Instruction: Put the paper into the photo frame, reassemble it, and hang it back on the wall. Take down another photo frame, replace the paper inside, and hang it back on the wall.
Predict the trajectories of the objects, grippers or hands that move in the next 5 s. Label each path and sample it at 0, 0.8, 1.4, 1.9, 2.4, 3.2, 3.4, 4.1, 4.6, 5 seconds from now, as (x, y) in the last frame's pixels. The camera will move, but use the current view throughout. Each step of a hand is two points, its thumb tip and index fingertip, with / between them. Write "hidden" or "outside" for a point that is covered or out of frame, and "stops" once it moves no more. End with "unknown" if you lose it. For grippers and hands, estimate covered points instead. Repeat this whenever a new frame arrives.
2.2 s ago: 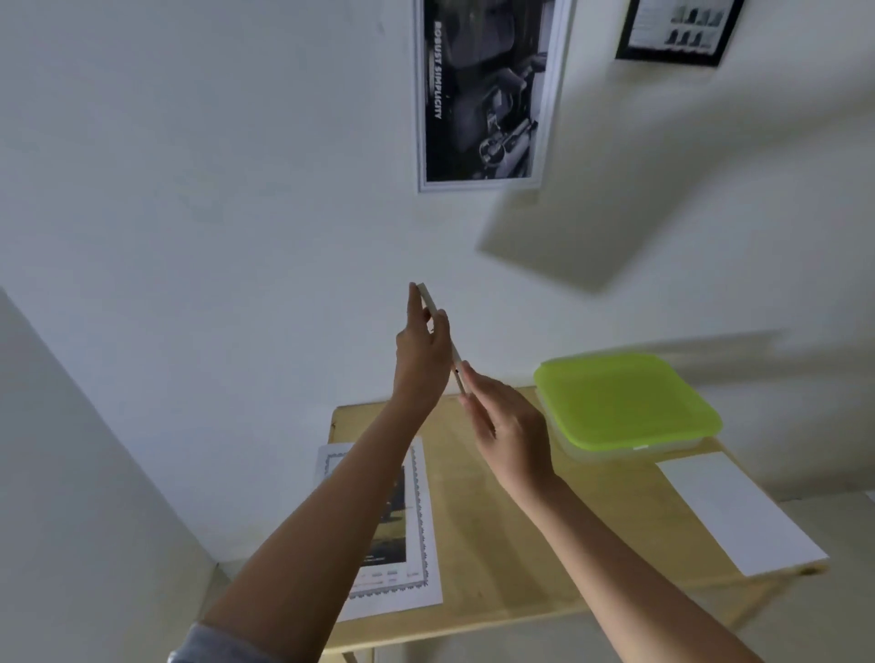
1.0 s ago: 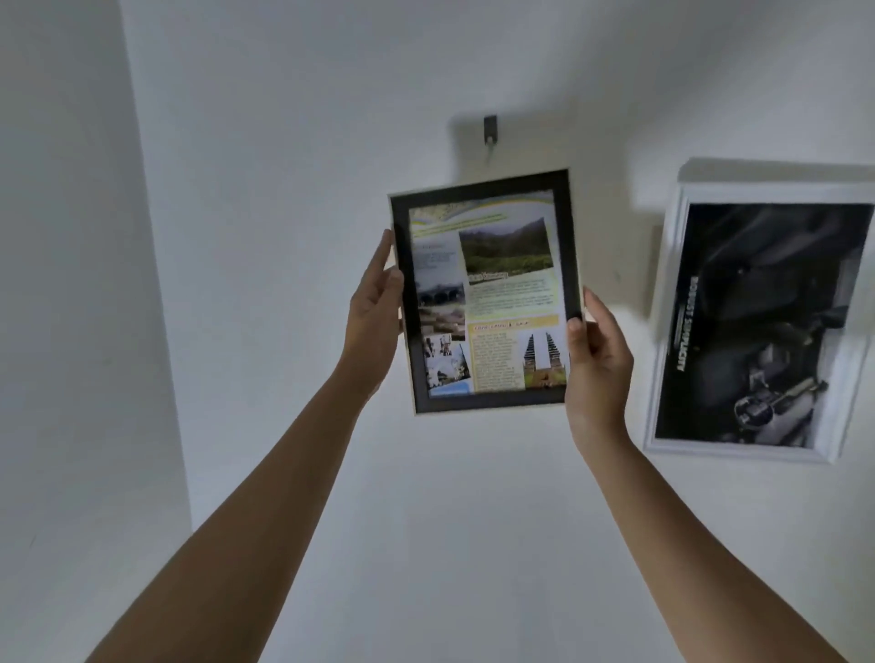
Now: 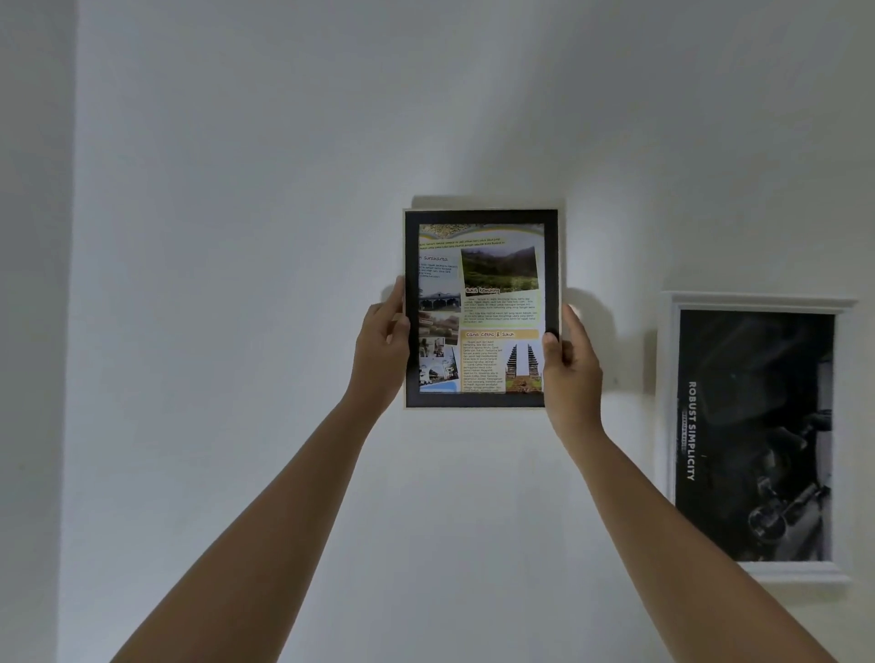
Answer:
left hand: (398, 314)/(399, 275) (401, 341)/(400, 299) (408, 349)/(408, 313) (498, 301)/(482, 279) outside outside outside outside outside outside
right hand: (551, 335)/(563, 304) (543, 356)/(562, 321) (558, 361)/(560, 346) (659, 334)/(651, 315) outside outside outside outside outside unknown

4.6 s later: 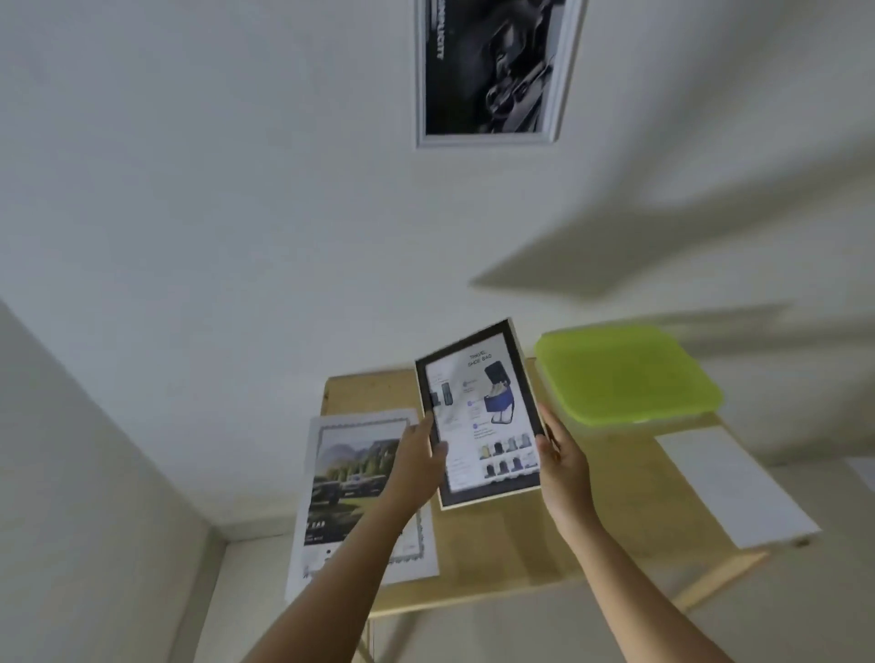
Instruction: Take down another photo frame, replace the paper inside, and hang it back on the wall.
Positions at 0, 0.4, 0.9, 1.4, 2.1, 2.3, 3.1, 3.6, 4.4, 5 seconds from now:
black photo frame with grey back: (481, 416) (462, 414) (461, 410) (480, 442) (518, 488) stops
brown backing board with stand: hidden hidden (461, 410) (478, 443) (516, 491) stops
shoe bag advert paper with white back: (481, 416) (478, 435) hidden hidden hidden hidden hidden hidden hidden hidden
left hand: (448, 439)/(433, 407) (468, 379)/(421, 340) (420, 391)/(397, 365) (426, 419)/(417, 396) (464, 476)/(454, 457) (466, 481)/(457, 462) (478, 494)/(457, 484) (467, 496)/(465, 500) (479, 515)/(461, 488) (480, 519)/(461, 490)
right hand: (541, 438)/(537, 401) (504, 453)/(488, 412) (502, 432)/(490, 418) (518, 442)/(514, 421) (562, 483)/(564, 465) (565, 485)/(567, 465) (553, 482)/(559, 476) (560, 479)/(559, 479) (522, 556)/(521, 540) (518, 573)/(521, 563)

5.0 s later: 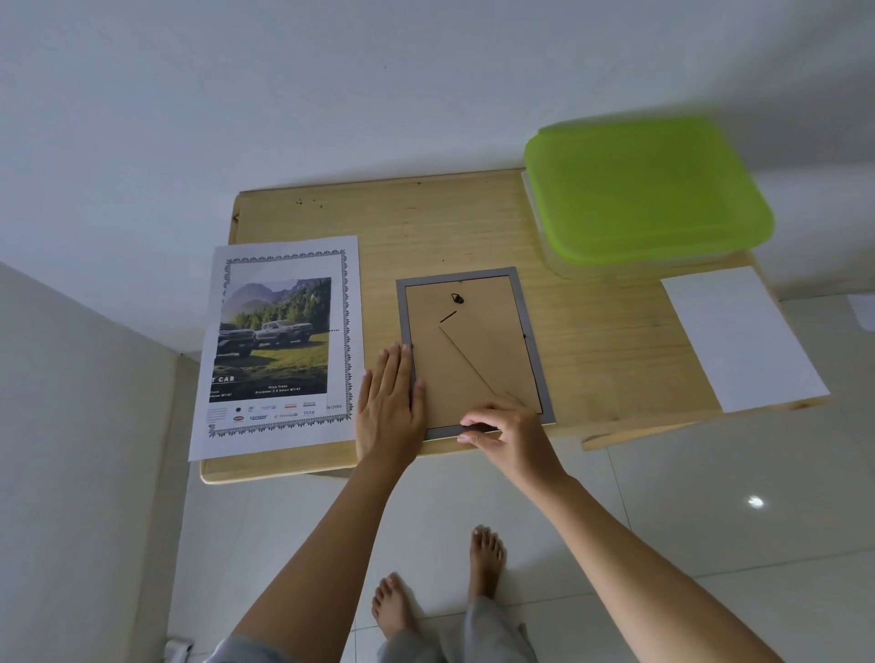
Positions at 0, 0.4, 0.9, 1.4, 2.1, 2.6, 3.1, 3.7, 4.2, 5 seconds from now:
brown backing board with stand: (470, 350) (470, 350) (470, 350) (470, 350) (468, 349) (514, 325) (611, 375) (611, 352) stops
right hand: (460, 436)/(465, 426) (472, 342)/(469, 332) (458, 279)/(463, 275) (460, 279)/(467, 266) (452, 333)/(472, 314) (505, 304)/(529, 280) (593, 359)/(607, 350) (516, 331)/(528, 307) (465, 341)/(503, 287) (449, 348)/(490, 267)

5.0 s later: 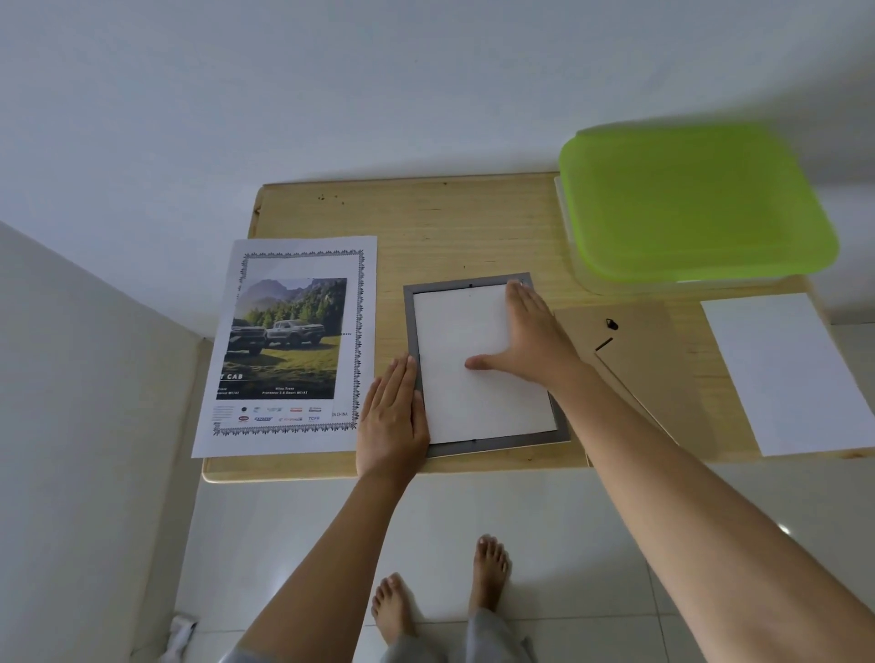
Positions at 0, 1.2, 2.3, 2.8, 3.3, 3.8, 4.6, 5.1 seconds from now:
shoe bag advert paper with white back: (480, 361) (494, 362) (710, 391) (738, 392) (754, 376) (751, 368) stops
car brochure with specification back: (283, 349) (283, 349) (283, 349) (283, 349) (283, 349) (283, 349) (283, 368) (290, 369)
left hand: (415, 392)/(409, 356) (417, 393)/(410, 359) (428, 388)/(414, 353) (427, 387)/(412, 354) (425, 387)/(410, 354) (423, 387)/(412, 353) (254, 400)/(227, 370) (241, 416)/(224, 376)
right hand: (463, 362)/(513, 278) (501, 361)/(543, 318) (791, 421)/(808, 374) (711, 393)/(722, 366) (719, 381)/(745, 360) (718, 372)/(735, 360) (339, 379)/(342, 358) (327, 377)/(335, 359)

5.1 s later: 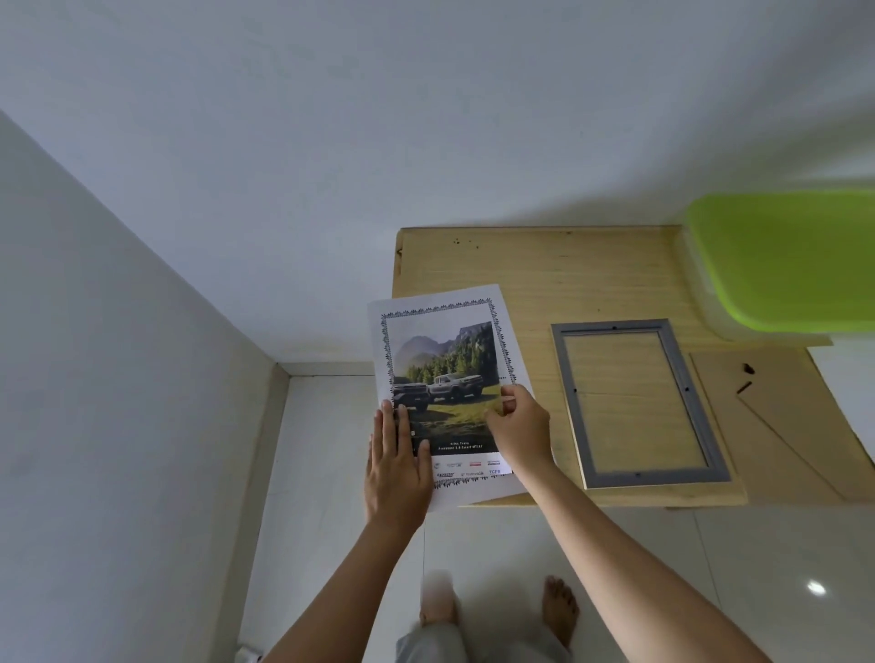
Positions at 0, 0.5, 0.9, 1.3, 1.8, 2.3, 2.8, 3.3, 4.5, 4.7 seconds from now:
brown backing board with stand: (779, 424) (779, 424) (779, 424) (779, 424) (779, 424) (779, 424) (779, 424) (779, 424) (674, 420) (648, 415)
car brochure with specification back: (448, 399) (483, 369) (607, 308) (671, 361) (650, 409) (640, 411) (641, 406) (643, 399) (597, 402) (597, 402)
left hand: (424, 442)/(396, 404) (475, 369)/(460, 330) (612, 297)/(589, 235) (626, 305)/(605, 256) (605, 413)/(582, 382) (601, 431)/(574, 397) (605, 434)/(576, 398) (599, 435)/(572, 397) (622, 488)/(574, 407) (622, 487)/(574, 406)
right hand: (492, 409)/(495, 391) (523, 375)/(524, 346) (618, 372)/(616, 325) (698, 355)/(701, 322) (688, 407)/(691, 378) (661, 426)/(655, 396) (648, 422)/(637, 389) (660, 411)/(654, 378) (671, 399)/(675, 390) (643, 392)/(646, 381)

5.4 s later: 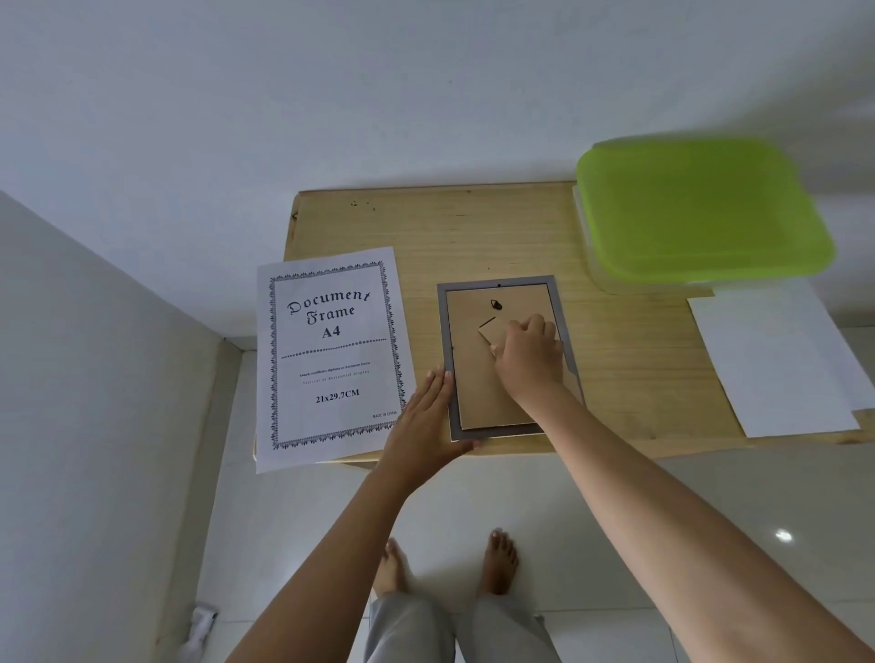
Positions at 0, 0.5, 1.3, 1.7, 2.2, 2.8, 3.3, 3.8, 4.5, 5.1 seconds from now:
left hand: (483, 438)/(446, 364) (495, 439)/(457, 367) (478, 411)/(442, 357) (478, 389)/(445, 344) (480, 388)/(446, 342) (481, 384)/(452, 339) (472, 397)/(444, 350) (462, 402)/(440, 359) stops
right hand: (499, 337)/(513, 327) (501, 357)/(523, 330) (549, 360)/(569, 338) (550, 366)/(562, 343) (549, 367)/(559, 349) (550, 365)/(557, 356) (544, 378)/(576, 347) (503, 421)/(572, 361) (500, 415)/(569, 361) (518, 405)/(567, 366)

